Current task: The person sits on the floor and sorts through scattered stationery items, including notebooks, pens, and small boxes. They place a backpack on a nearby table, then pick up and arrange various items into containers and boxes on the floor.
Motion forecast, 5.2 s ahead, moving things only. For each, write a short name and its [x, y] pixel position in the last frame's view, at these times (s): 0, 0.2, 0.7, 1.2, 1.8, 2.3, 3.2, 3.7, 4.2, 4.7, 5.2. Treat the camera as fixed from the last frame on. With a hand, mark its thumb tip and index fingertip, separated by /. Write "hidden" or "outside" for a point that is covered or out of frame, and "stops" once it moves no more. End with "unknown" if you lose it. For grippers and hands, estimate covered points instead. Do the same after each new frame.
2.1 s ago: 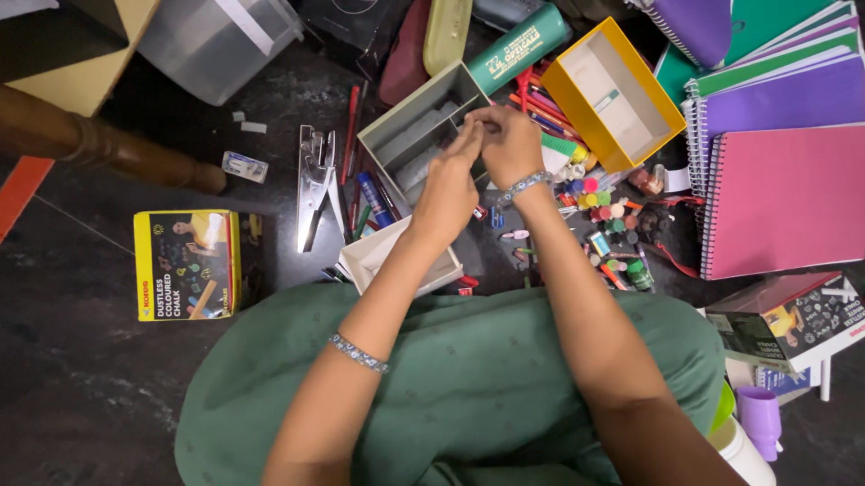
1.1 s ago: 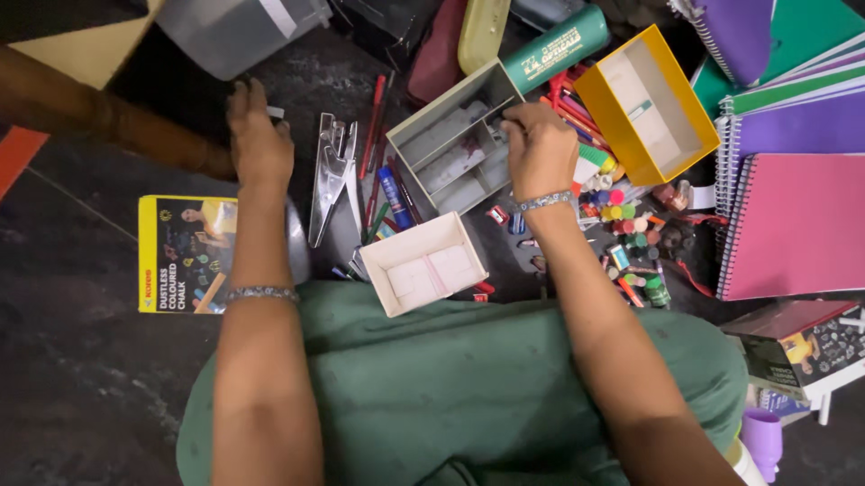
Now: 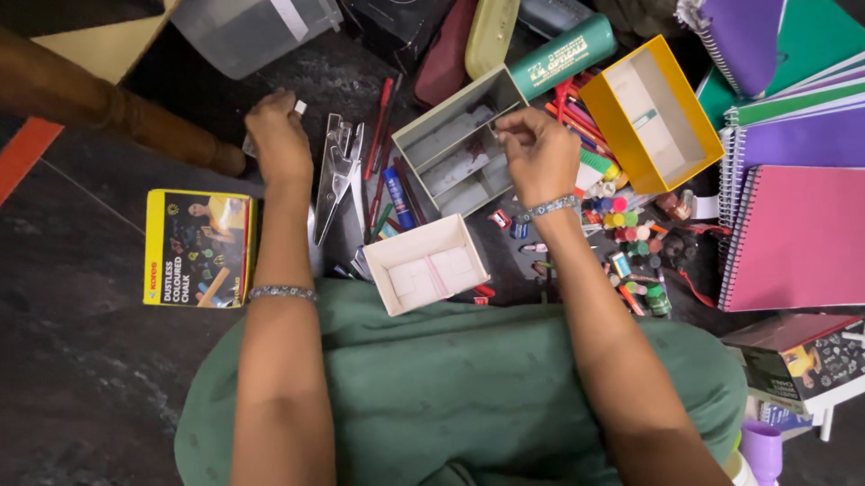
strip of staples: [299, 108] [305, 101] [302, 108] [519, 127] hidden hidden hidden hidden hidden hidden hidden
strip of staples: hidden hidden hidden hidden hidden hidden hidden hidden hidden [220, 210] [560, 90]
left hand: [292, 116]/[290, 97] [300, 124]/[286, 86] [320, 102]/[320, 98] [515, 129]/[521, 114] [396, 97]/[406, 90] [328, 129]/[340, 125] [126, 191]/[85, 165] unknown
right hand: [507, 135]/[503, 126] [507, 134]/[504, 123] [504, 136]/[500, 125] [527, 140]/[522, 117] [527, 132]/[529, 112] [482, 142]/[477, 130] [105, 203]/[81, 151] unknown

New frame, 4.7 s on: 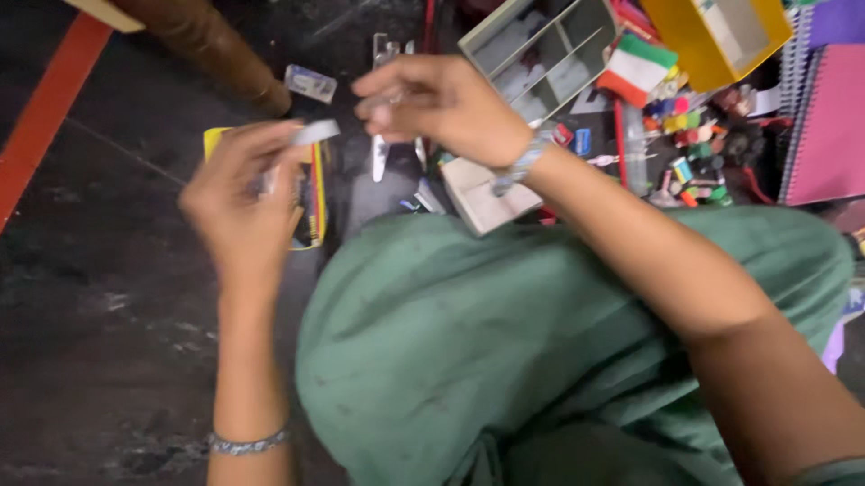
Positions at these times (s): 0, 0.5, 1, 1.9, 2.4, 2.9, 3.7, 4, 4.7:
grey divided desk organizer: [543, 57] [543, 57] [543, 57] [529, 56] [529, 25] [520, 29] [558, 23] [574, 6] [574, 6]
silver metal stapler: [385, 61] [385, 61] [385, 61] [385, 61] [385, 61] [385, 61] [388, 77] [389, 82] outside
small white open box: [487, 197] [487, 197] [487, 197] [529, 217] [548, 173] stops
strip of staples: [315, 132] outside hidden hidden hidden hidden hidden hidden hidden
left hand: [297, 153]/[284, 134] [549, 43]/[566, 4] [485, 39]/[502, 11] [530, 180]/[544, 170] [524, 111]/[524, 84] [485, 127]/[494, 121] [441, 51]/[450, 32] [379, 134]/[353, 99] [410, 34]/[405, 28]
right hand: [381, 118]/[360, 92] outside [587, 21]/outside [589, 19]/[598, 16] [611, 96]/[609, 98] [581, 147]/[585, 132] [592, 103]/[615, 60] [618, 67]/[638, 14] [563, 46]/outside

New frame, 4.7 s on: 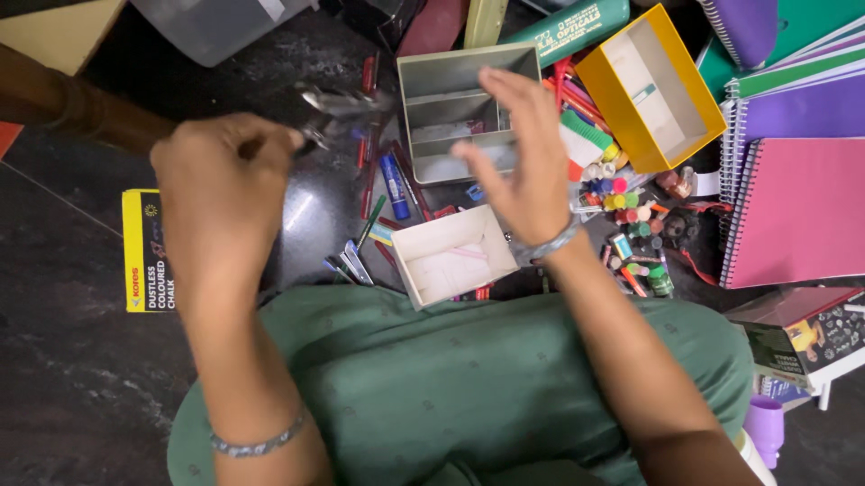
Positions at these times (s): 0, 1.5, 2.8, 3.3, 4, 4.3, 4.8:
grey divided desk organizer: [462, 111] [468, 140] [439, 101] [460, 108] [448, 100] [422, 107] [416, 113]
silver metal stapler: [331, 111] [514, 96] [363, 66] stops
left hand: [286, 138]/[286, 130] [424, 190]/[449, 166] [396, 155]/[417, 126] [419, 155]/[439, 133] [399, 192]/[377, 150] [350, 182]/[349, 157] [367, 196]/[366, 187]
right hand: [455, 148]/[490, 77] [524, 99]/[542, 72] [487, 194]/[511, 180] [513, 150]/[525, 97] [505, 134]/[509, 92] [474, 150]/[478, 106] [475, 176]/[491, 174]

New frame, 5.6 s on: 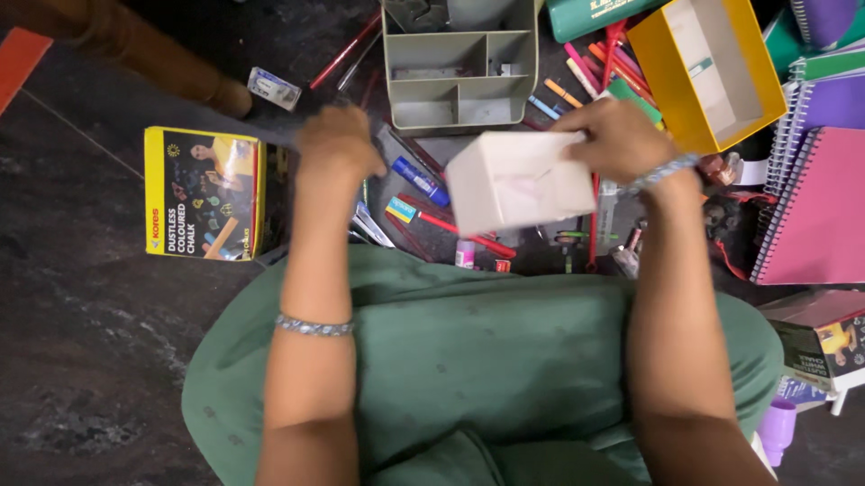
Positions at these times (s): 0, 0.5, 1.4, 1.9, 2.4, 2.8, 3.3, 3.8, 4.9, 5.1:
grey divided desk organizer: [461, 61] [461, 61] [461, 61] [461, 61] [427, 56] [408, 52] [422, 48] [422, 48] [405, 93] [401, 93]
small white open box: [520, 182] [534, 175] [434, 179] [352, 151] [363, 154] stops
small tricolour flag on a red stick: [629, 100] [629, 100] [629, 100] [629, 100] [629, 100] [599, 109] [523, 106] [528, 112] stops
left hand: [381, 173]/[362, 138] [400, 192]/[390, 168] [376, 138]/[376, 129] [266, 108]/[271, 75] [396, 117]/[380, 69] [385, 111]/[359, 69] [391, 107]/[374, 60] [413, 109]/[411, 67] [387, 128]/[399, 110] [391, 116]/[392, 120]
right hand: [563, 158]/[547, 139] [577, 156]/[572, 138] [521, 183]/[527, 168] [536, 152]/[555, 127] [490, 144]/[512, 48] [590, 133]/[622, 75] [513, 146]/[552, 66] [571, 126]/[587, 87] [532, 140]/[549, 93] [533, 130]/[561, 75]

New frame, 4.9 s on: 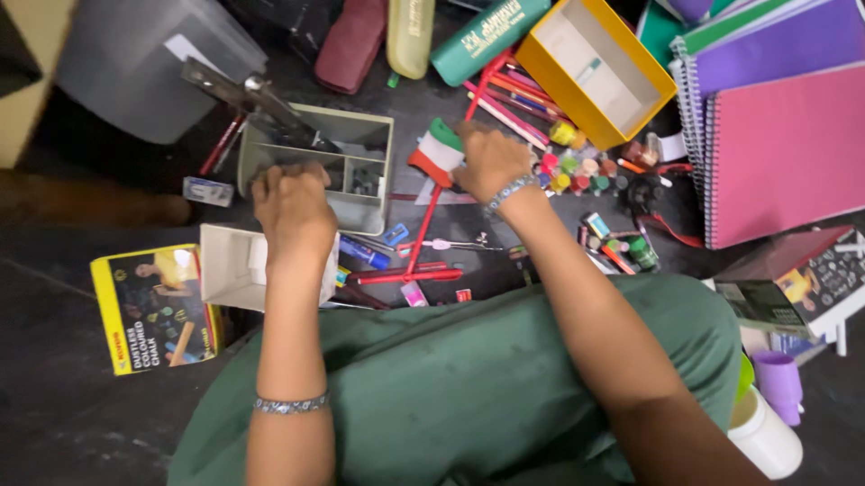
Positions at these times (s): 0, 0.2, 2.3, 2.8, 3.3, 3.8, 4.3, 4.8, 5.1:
grey divided desk organizer: [324, 165] [324, 165] hidden hidden hidden hidden hidden outside outside
small tricolour flag on a red stick: [438, 151] [438, 153] [428, 147] [425, 143] [425, 151] [422, 154] [420, 145] [422, 142] [423, 136]
black open-top box with white label: [286, 27] [286, 27] [286, 27] [286, 27] [286, 27] [286, 27] [286, 27] [286, 27] outside
right hand: [455, 174]/[458, 128] [452, 166]/[461, 112] [431, 142]/[437, 117] stops

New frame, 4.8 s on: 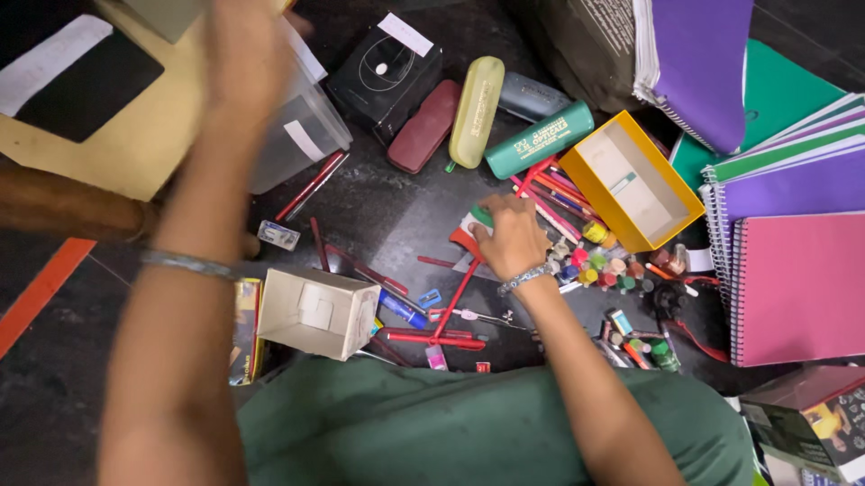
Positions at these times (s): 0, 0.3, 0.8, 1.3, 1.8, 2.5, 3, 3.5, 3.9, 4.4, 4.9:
small tricolour flag on a red stick: [473, 229] [475, 226] [473, 232] hidden hidden [450, 222] stops
black open-top box with white label: [384, 74] [398, 66] [394, 119] [427, 215] [427, 240] [470, 276] [467, 314] [442, 306] stops
maroon spectacle case: [424, 126] [424, 126] [424, 126] [424, 126] [424, 126] [424, 126] [424, 126] [401, 123] [368, 158] [368, 158] [359, 191]
pale yellow spectacle case: [476, 112] [476, 112] [476, 112] [476, 112] [476, 112] [476, 112] [476, 112] [455, 82] [435, 101] [423, 89] [454, 205]
translucent plastic container: [300, 128] [300, 128] [300, 128] [300, 128] [300, 128] [300, 128] [300, 128] [300, 128] [300, 128] [250, 146] [249, 110]
left hand: [316, 54]/outside [409, 115]/[335, 27] [408, 180]/[324, 112] [425, 277]/[363, 223] [444, 303]/[467, 238] [326, 227]/[279, 192] [433, 274]/[453, 249] [403, 256]/[404, 226] [404, 241]/[386, 186] [336, 192]/[321, 159] [326, 212]/[290, 182]
right hand: [475, 229]/[484, 207] [477, 225]/[485, 205] [469, 224]/[479, 196] [462, 245]/[465, 183] [512, 207]/[497, 201] [504, 219]/[493, 223] [501, 246]/[511, 244] [401, 156]/[413, 95] [454, 218]/[439, 206] [438, 136]/[415, 78] [357, 144]/[367, 114]

